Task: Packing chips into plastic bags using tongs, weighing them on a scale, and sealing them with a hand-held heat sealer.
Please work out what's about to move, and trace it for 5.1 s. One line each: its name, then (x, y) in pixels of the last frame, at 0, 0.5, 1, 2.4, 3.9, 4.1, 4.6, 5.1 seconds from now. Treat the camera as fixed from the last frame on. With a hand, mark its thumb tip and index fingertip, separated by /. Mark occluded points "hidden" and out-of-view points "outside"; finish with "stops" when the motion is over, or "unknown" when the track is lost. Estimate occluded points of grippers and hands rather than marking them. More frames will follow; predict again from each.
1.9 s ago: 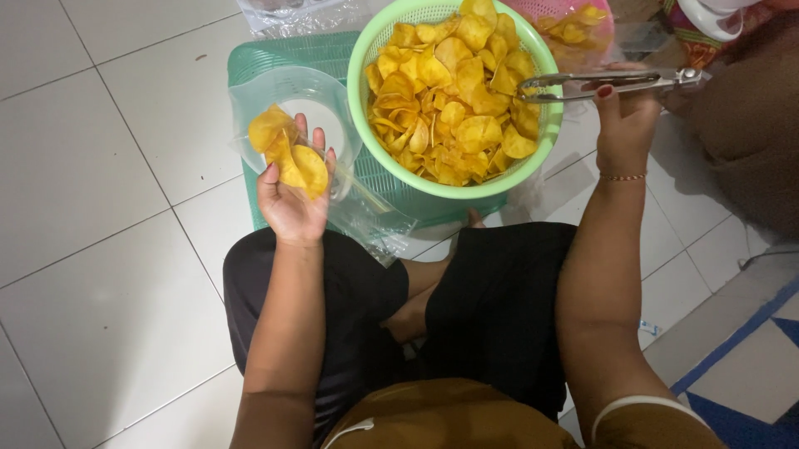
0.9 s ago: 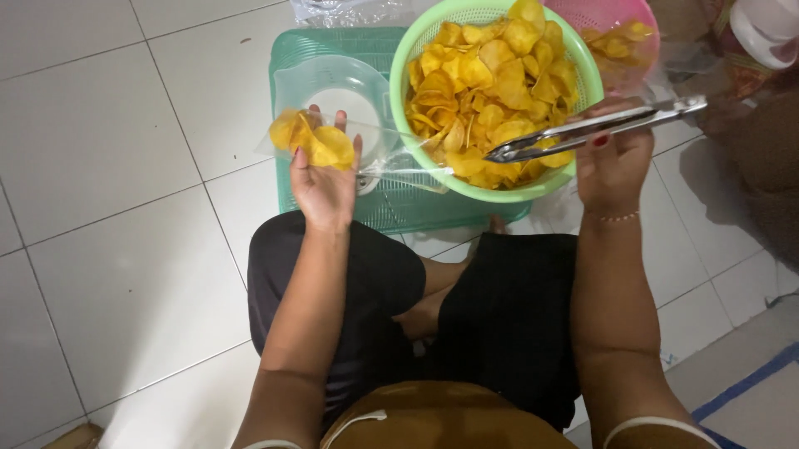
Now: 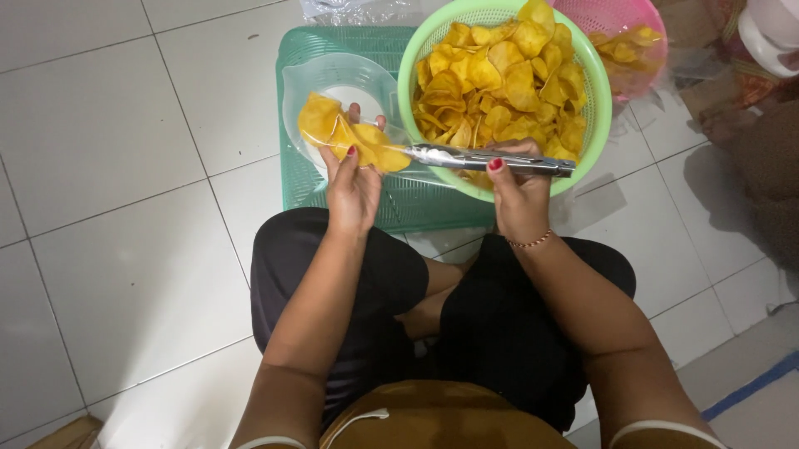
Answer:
metal tongs: (489, 160) (478, 159) (471, 166) (459, 170) (517, 214) (608, 192) (622, 123) (632, 98)
left hand: (354, 148)/(328, 115) (362, 146)/(327, 116) (378, 156)/(338, 116) (374, 154)/(354, 124) (339, 144)/(328, 114) (337, 145)/(329, 116) (347, 145)/(342, 112) (351, 148)/(343, 114)
right hand: (486, 162)/(501, 159) (484, 153)/(496, 155) (467, 165)/(480, 162) (455, 171)/(467, 163) (494, 224)/(516, 205) (586, 210)/(616, 181) (606, 129)/(636, 121) (605, 113)/(630, 74)

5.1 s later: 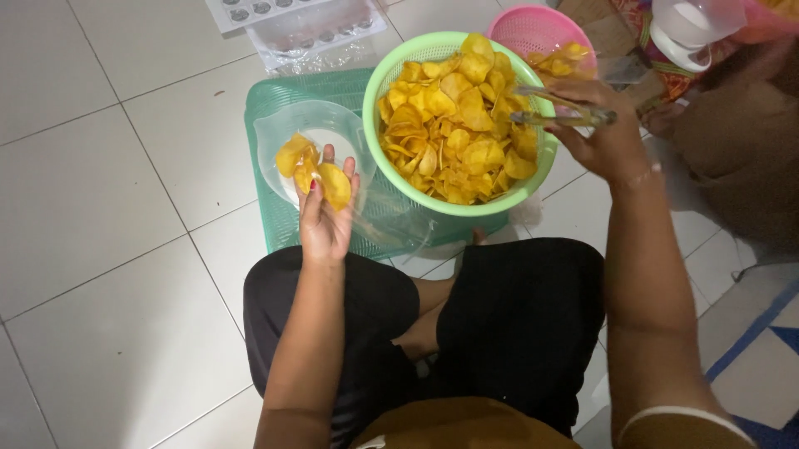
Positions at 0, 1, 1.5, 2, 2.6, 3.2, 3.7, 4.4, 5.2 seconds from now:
metal tongs: (564, 110) (575, 87) (550, 136) (561, 125) (614, 235) (429, 258) (403, 249) (405, 246) (459, 266)
clear plastic bag with chips: (333, 186) (332, 187) (331, 186) (331, 186) (334, 184) (345, 183) (341, 175) (340, 177) (332, 162)
yellow chip: hidden hidden hidden hidden (498, 192) (362, 192) (348, 177) hidden hidden
left hand: (317, 184)/(306, 153) (316, 183)/(305, 153) (315, 182)/(300, 155) (316, 183)/(300, 157) (316, 182)/(302, 152) (329, 181)/(312, 154) (327, 179)/(311, 153) (344, 181)/(318, 158) (308, 143)/(303, 133)
right hand: (544, 125)/(558, 90) (557, 91)/(574, 74) (547, 129)/(563, 137) (535, 122)/(564, 117) (600, 250)/(636, 223) (420, 266)/(429, 252) (390, 255)/(396, 246) (394, 251)/(404, 239) (440, 272)/(463, 255)

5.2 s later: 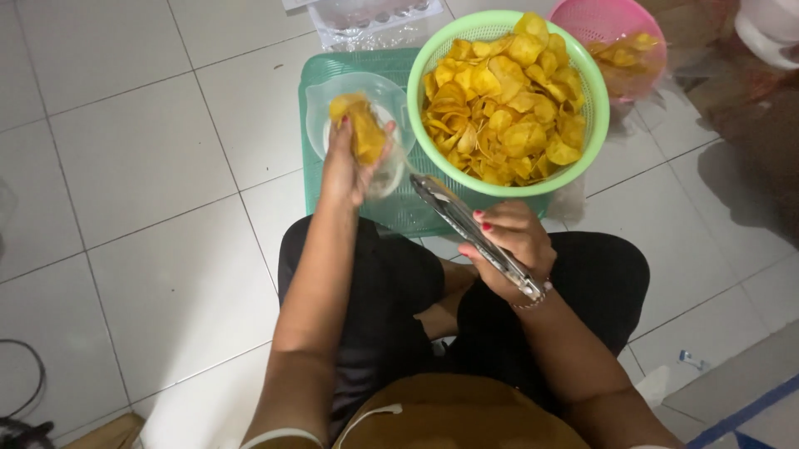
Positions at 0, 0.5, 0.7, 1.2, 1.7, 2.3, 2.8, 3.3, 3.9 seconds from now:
metal tongs: (476, 238) (464, 233) (503, 221) (454, 121) (522, 88) (479, 73) (535, 51) (541, 60) (600, 28)
left hand: (344, 116)/(341, 109) (311, 145)/(287, 117) (322, 180)/(310, 161) (354, 199)/(341, 179) (352, 204)/(340, 183) (352, 206)/(345, 186) stops
right hand: (456, 243)/(481, 228) (440, 235)/(463, 218) (478, 225)/(509, 210) (438, 131)/(459, 109) (506, 93)/(526, 78) (465, 83)/(478, 62) (522, 54)/(540, 47) (532, 56)/(542, 53) (603, 26)/(623, 24)

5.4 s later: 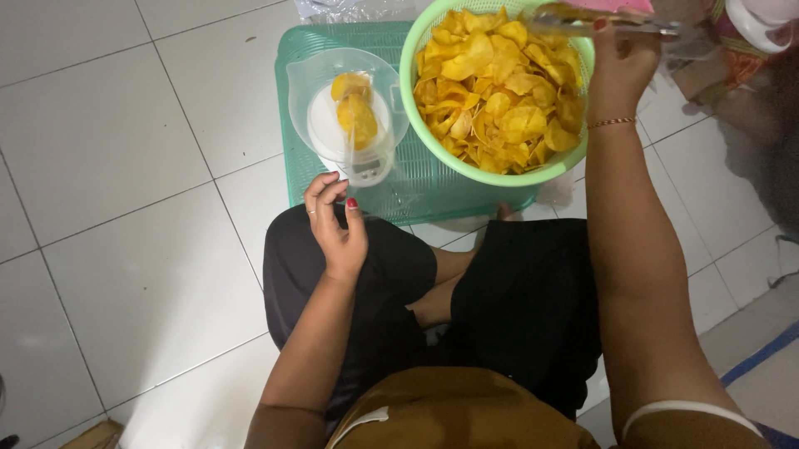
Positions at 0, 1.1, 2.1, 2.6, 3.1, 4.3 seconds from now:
metal tongs: (602, 24) (452, 212) (394, 154) (389, 182) (390, 188) (395, 153)
small round yellow chip: hidden (367, 178) (346, 150) (342, 141) (352, 145) (352, 145)
right hand: (600, 24)/(614, 16) (431, 215)/(446, 202) (375, 156)/(397, 149) (366, 187)/(386, 169) (368, 192)/(386, 176) (374, 163)/(392, 147)

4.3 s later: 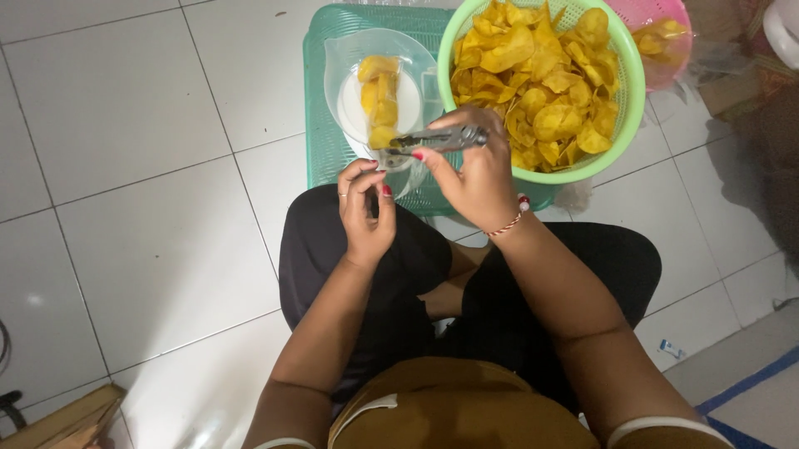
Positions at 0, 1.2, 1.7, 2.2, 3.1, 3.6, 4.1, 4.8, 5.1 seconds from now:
metal tongs: (433, 142) (451, 219) (511, 219) (449, 198) outside hidden hidden (612, 150) (628, 120)
clear plastic bag with chips: (382, 112) (391, 106) (391, 106) (396, 107) outside (707, 27) (691, 37) stops
left hand: (383, 184)/(384, 174) (351, 179)/(360, 161) (348, 178)/(357, 158) (353, 177)/(361, 160) (349, 184)/(353, 162) (343, 174)/(344, 155) (352, 167)/(353, 151) (344, 165)/(348, 152) (341, 164)/(346, 152)
right hand: (410, 150)/(431, 135) (431, 240)/(452, 202) (486, 246)/(522, 205) (431, 211)/(445, 194) outside outside (791, 60)/(776, 75) (590, 152)/(585, 123) (622, 125)/(628, 119)

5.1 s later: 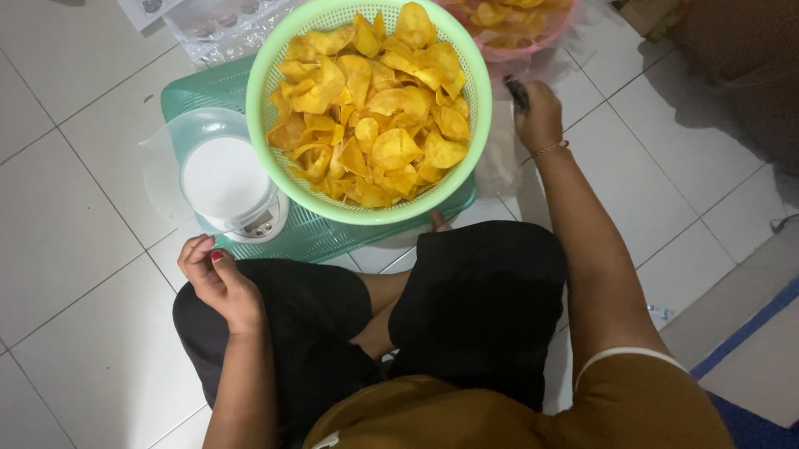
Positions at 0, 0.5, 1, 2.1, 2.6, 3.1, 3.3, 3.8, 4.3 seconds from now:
metal tongs: (519, 97) (569, 114) (574, 119) (680, 115) (675, 122) (534, 167) (434, 207) (413, 207) (396, 251)
empty clear plastic bag: hidden (519, 122) (525, 117) (607, 158) (591, 158) (476, 196) (357, 182) (363, 242) (372, 259)
left hand: (215, 252)/(214, 241) (265, 256)/(268, 248) (455, 249)/(467, 244) (498, 169)/(481, 143) (503, 176)/(508, 163) (449, 216)/(462, 180) (339, 205)/(349, 215) (328, 248)/(336, 250) (374, 267)/(376, 272)
right hand: (516, 103)/(517, 97) (540, 100)/(555, 107) (549, 111)/(554, 110) (640, 109)/(643, 107) (632, 108)/(631, 107) (492, 180)/(490, 172) (412, 233)/(414, 211) (378, 264)/(363, 199) (385, 261)/(382, 248)

